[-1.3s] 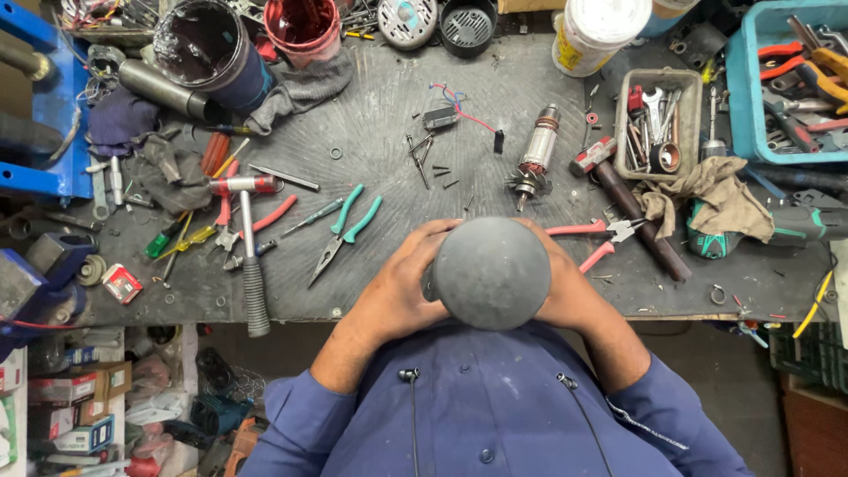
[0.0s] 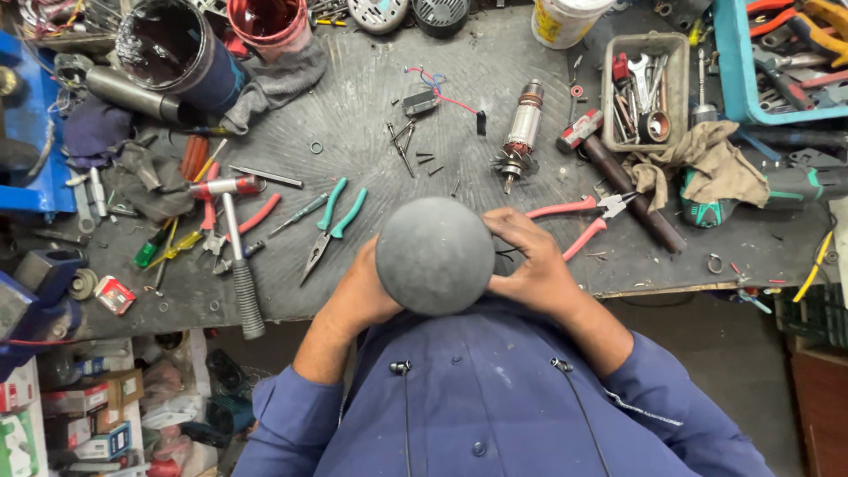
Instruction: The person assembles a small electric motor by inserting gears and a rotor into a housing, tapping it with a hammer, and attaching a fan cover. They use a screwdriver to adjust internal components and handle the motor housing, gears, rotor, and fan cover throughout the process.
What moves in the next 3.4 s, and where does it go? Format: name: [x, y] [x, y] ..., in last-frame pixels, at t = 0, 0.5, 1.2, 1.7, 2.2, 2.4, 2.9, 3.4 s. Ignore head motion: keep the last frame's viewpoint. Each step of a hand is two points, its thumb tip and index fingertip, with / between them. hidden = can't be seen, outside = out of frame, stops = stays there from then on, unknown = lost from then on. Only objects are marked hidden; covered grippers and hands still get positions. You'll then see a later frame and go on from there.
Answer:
black stand with round base: [435, 256] [346, 267] [308, 265] [329, 265] [334, 264] [333, 263] [331, 262] [327, 256]
blue motor housing with white vented end: hidden [433, 257] [428, 255] [449, 255] [455, 256] stops
left hand: [437, 280]/[433, 231] [419, 296]/[411, 223] [411, 289]/[402, 214] [419, 292]/[417, 226] [425, 294]/[427, 225] [425, 297]/[426, 227] [424, 298]/[424, 228] [416, 299]/[424, 231]
right hand: [475, 275]/[477, 223] [439, 298]/[455, 213] [431, 292]/[442, 210] [452, 289]/[464, 212] [460, 288]/[472, 218] [461, 288]/[470, 219] [462, 289]/[471, 222] [470, 290]/[469, 229]

